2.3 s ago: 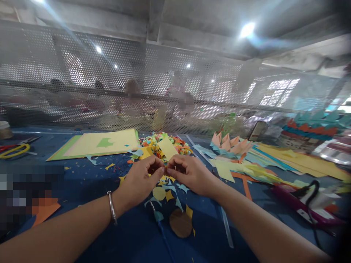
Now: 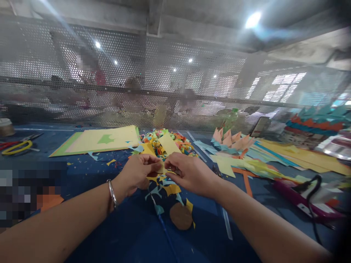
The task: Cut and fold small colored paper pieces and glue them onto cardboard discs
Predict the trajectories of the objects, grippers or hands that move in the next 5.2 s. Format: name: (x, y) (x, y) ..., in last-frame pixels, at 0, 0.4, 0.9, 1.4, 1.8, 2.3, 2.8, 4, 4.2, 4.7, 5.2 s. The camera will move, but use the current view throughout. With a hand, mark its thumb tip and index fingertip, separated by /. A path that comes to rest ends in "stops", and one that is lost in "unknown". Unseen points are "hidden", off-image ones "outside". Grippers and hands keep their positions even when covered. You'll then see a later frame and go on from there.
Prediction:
pale green paper circle: (162, 169) (163, 166) (165, 165) (165, 163) (165, 161) (165, 160) (165, 160) (162, 164) stops
right hand: (168, 173)/(168, 170) (170, 168)/(169, 169) (170, 166)/(172, 168) (171, 163)/(171, 168) (169, 165)/(172, 169) stops

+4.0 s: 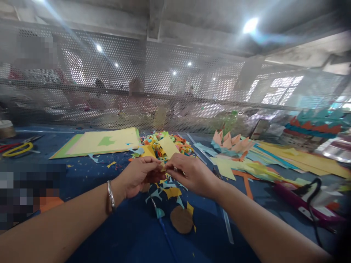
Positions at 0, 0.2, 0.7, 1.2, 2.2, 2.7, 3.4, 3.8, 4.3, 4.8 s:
small yellow paper piece: (173, 192) (173, 192) (173, 192) (173, 192) (173, 192) (173, 192) (171, 190) (164, 169) (165, 161) (165, 163)
pale green paper circle: (163, 167) (164, 166) (165, 166) (165, 167) (167, 167) (168, 169) (173, 164) (173, 162) (171, 159) (170, 158)
left hand: (167, 166)/(163, 168) (167, 166)/(166, 169) (171, 172)/(167, 172) (166, 172)/(166, 174) (172, 172)/(168, 184) (173, 174)/(167, 185) (173, 194)/(177, 195) (162, 173)/(162, 175) (164, 161)/(166, 166) (164, 169)/(161, 168)
right hand: (169, 171)/(165, 172) (170, 170)/(169, 171) (171, 168)/(171, 170) (169, 168)/(168, 169) (171, 169)/(172, 172) (172, 170)/(176, 173) (177, 166)/(177, 167) (175, 159)/(179, 163) (173, 160)/(175, 164) (173, 158)/(175, 161)

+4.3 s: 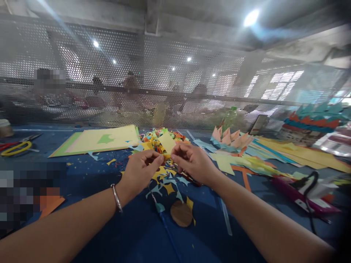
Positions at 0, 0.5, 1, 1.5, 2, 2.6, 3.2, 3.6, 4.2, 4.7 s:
pale green paper circle: (170, 156) (169, 154) (165, 156) (165, 157) (164, 157) stops
left hand: (163, 158)/(165, 162) (163, 165)/(160, 164) (163, 164)/(161, 152) (167, 165)/(163, 153) (165, 160)/(162, 153) (166, 160)/(163, 160) (165, 161)/(161, 156) (163, 162)/(160, 155) (164, 162)/(160, 155) (168, 163)/(164, 155)
right hand: (172, 157)/(174, 160) (172, 154)/(174, 157) (169, 159)/(171, 162) (170, 159)/(170, 162) (169, 160)/(168, 162) (169, 164)/(167, 165) (170, 163)/(168, 166) (169, 164)/(166, 161) (169, 162)/(168, 163) (171, 160)/(172, 164)

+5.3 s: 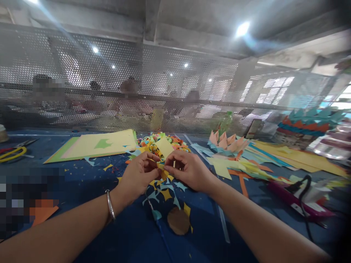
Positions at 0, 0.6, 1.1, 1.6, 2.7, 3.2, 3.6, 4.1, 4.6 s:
left hand: (164, 171)/(159, 162) (161, 166)/(158, 161) (162, 167)/(157, 158) (163, 169)/(156, 156) (161, 170)/(154, 161) (164, 174)/(163, 164) (160, 168)/(163, 163) (162, 164)/(156, 155) (160, 163)/(158, 157)

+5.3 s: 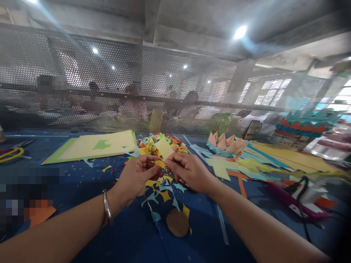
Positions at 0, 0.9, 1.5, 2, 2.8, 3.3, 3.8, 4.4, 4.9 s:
right hand: (167, 163)/(168, 171) (165, 167)/(168, 173) (168, 165)/(170, 170) (166, 169)/(168, 174) (164, 172)/(165, 175) (163, 173)/(164, 174) (165, 170)/(165, 172) stops

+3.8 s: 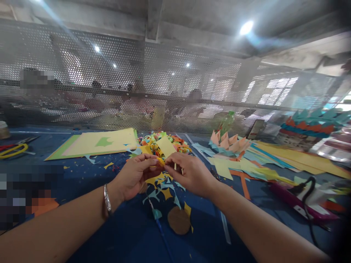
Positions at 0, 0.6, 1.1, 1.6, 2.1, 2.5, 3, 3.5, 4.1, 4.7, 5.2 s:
left hand: (161, 160)/(157, 161) (160, 162)/(157, 161) (162, 162)/(158, 161) (162, 164)/(157, 162) (163, 165)/(158, 163) (163, 164)/(160, 161) (164, 165)/(160, 160) (163, 164)/(158, 159) (165, 164)/(159, 160) (165, 168)/(159, 156) (166, 169)/(160, 155)
right hand: (167, 167)/(167, 170) (167, 168)/(166, 170) (167, 167)/(167, 170) (166, 168)/(167, 171) (166, 168)/(166, 171) (168, 166)/(168, 169) (170, 164)/(171, 168) (171, 163)/(167, 159) (167, 165)/(167, 167) stops

